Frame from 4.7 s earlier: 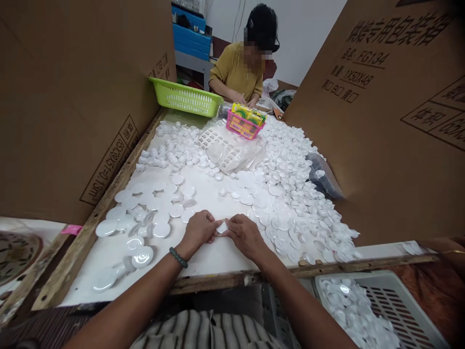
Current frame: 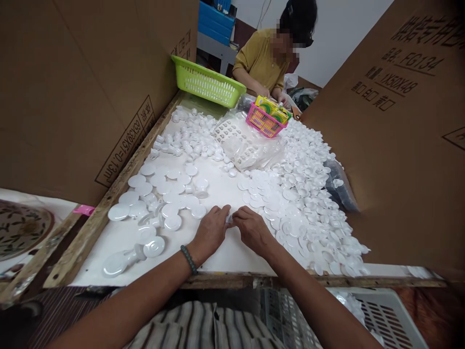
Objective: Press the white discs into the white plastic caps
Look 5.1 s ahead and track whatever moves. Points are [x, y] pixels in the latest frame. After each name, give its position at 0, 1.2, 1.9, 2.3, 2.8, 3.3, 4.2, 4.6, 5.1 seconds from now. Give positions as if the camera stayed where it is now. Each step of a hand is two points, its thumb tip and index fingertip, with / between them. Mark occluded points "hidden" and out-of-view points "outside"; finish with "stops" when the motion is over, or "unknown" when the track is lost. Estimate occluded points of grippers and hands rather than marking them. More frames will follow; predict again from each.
white round plastic cap: [230, 217] [230, 215] [226, 220] [225, 219] [225, 218] [222, 219] [197, 214] [192, 218] [192, 218]
left hand: [226, 222]/[231, 211] [227, 223]/[232, 211] [235, 217]/[230, 217] [233, 217]/[226, 216] [238, 220]/[229, 218] [237, 221]/[228, 219] [220, 219]/[217, 213] [237, 175]/[234, 164] [246, 198]/[244, 184]
right hand: [239, 221]/[233, 229] [238, 222]/[230, 229] [234, 228]/[233, 214] [232, 227]/[233, 215] [231, 227]/[234, 216] [232, 228]/[233, 222] [228, 230]/[232, 221] [233, 224]/[235, 224] [256, 212]/[251, 207]

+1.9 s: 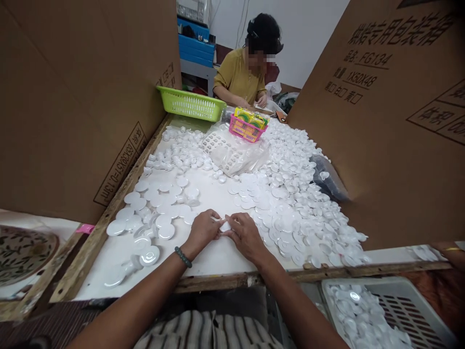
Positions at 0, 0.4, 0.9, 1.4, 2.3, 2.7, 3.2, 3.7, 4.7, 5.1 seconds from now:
white round plastic cap: [225, 226] [223, 225] [224, 224] [222, 225] [197, 223] [188, 227] stops
small white disc: hidden hidden hidden hidden hidden hidden hidden hidden [225, 202] [233, 224]
left hand: [226, 219]/[222, 220] [225, 220]/[219, 220] [229, 221]/[220, 221] [228, 222]/[220, 222] [211, 222]/[208, 217] [226, 180]/[223, 170] [235, 200]/[233, 187] [208, 221]/[211, 216] [215, 225]/[217, 212] [221, 225]/[221, 210]
right hand: [226, 230]/[224, 217] [224, 229]/[224, 218] [222, 229]/[225, 218] [224, 230]/[225, 224] [220, 232]/[224, 224] [225, 226]/[227, 226] [247, 213]/[243, 208] [249, 215]/[242, 210] [228, 203]/[222, 195] [234, 226]/[232, 220]

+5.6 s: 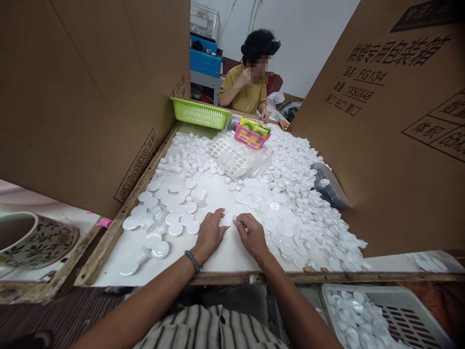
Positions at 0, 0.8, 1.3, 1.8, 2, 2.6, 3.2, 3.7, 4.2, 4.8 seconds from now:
white round plastic cap: [227, 220] [224, 219] [230, 226] [230, 227] [231, 226] [231, 227] [230, 230] [184, 194] hidden hidden
small white disc: [235, 220] [225, 218] [230, 224] hidden hidden hidden hidden hidden hidden hidden
white round plastic cap: hidden hidden hidden hidden hidden hidden hidden [238, 213] [228, 217] [223, 219]
left hand: [225, 226]/[225, 211] [225, 225]/[225, 212] [230, 226]/[228, 222] [231, 220]/[226, 222] [231, 221]/[225, 222] [230, 222]/[225, 223] [230, 223]/[225, 223] [188, 197]/[186, 196] [227, 223]/[227, 211] [225, 222]/[225, 216]
right hand: [237, 221]/[235, 223] [232, 223]/[229, 228] [236, 222]/[232, 217] [233, 231]/[230, 224] [231, 228]/[232, 230] [230, 230]/[232, 223] [230, 231]/[229, 225] [240, 215]/[237, 207] [235, 205]/[231, 208] [230, 207]/[229, 194]

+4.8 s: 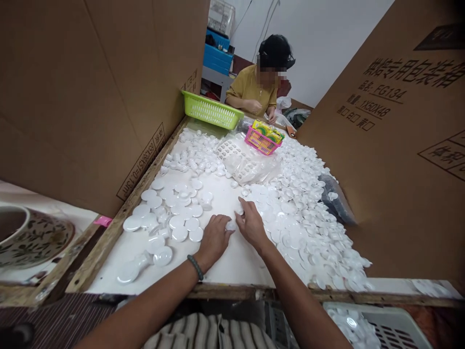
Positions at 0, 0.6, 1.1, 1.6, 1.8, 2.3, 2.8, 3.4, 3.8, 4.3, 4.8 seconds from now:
small white disc: [239, 209] [235, 225] [231, 226] [232, 225] [233, 224] [232, 225] [231, 227] [233, 230] [236, 228] hidden hidden
right hand: [238, 214]/[238, 200] [240, 226]/[236, 230] [238, 230]/[230, 234] [239, 229]/[232, 235] [237, 227]/[231, 232] [237, 226]/[234, 232] [236, 231]/[231, 235] [238, 232]/[232, 234] [243, 227]/[238, 226] [237, 234]/[236, 224] [235, 233]/[237, 228]

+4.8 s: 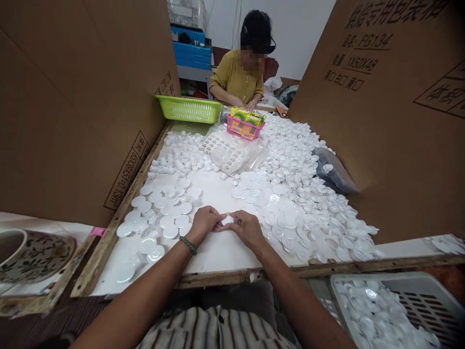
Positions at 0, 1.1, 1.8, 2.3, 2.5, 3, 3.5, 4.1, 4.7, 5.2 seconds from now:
white round plastic cap: [227, 221] [220, 221] [183, 221] stops
white round plastic cap: hidden hidden [220, 211] [224, 215] [225, 214] [224, 215] [225, 217] [226, 221] [227, 221] [228, 224]
small white disc: hidden hidden hidden [234, 178] [230, 187] [226, 213] [225, 216] hidden hidden hidden
left hand: [226, 214]/[219, 217] [219, 213]/[215, 215] [220, 213]/[218, 204] [225, 220]/[223, 210] [225, 220]/[224, 208] [224, 219]/[225, 209] [224, 221]/[225, 211] [224, 214]/[220, 215] [226, 216]/[219, 217] [225, 219]/[220, 220]
right hand: [224, 222]/[227, 218] [228, 217]/[228, 214] [239, 200]/[236, 196] [236, 182]/[234, 185] [232, 187]/[231, 192] [232, 216]/[225, 222] [231, 217]/[223, 219] [226, 223]/[223, 216] [223, 225]/[225, 216] [223, 228]/[230, 226]

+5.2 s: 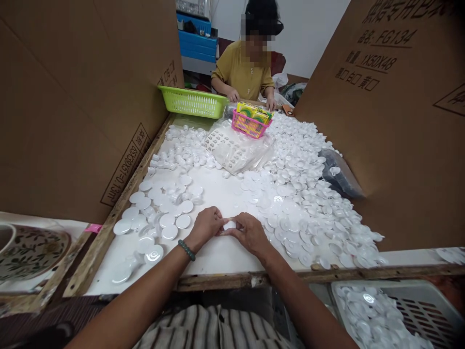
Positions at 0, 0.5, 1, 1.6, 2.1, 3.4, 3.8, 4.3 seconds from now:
white round plastic cap: [230, 226] [230, 221] [213, 223] [191, 226] stops
white round plastic cap: hidden hidden [228, 196] [233, 219] [231, 219] [222, 213] stops
small white disc: hidden hidden hidden [205, 182] [207, 185] [224, 211] stops
left hand: [227, 220]/[222, 221] [230, 222]/[228, 217] [202, 224]/[207, 223] [233, 225]/[234, 217] [229, 224]/[234, 216] [222, 221]/[221, 204] stops
right hand: [226, 229]/[232, 228] [237, 213]/[234, 205] [229, 193]/[225, 193] [224, 172]/[221, 170] [208, 187]/[209, 189] [228, 218]/[219, 219] [230, 216]/[222, 216] [230, 218]/[222, 220]

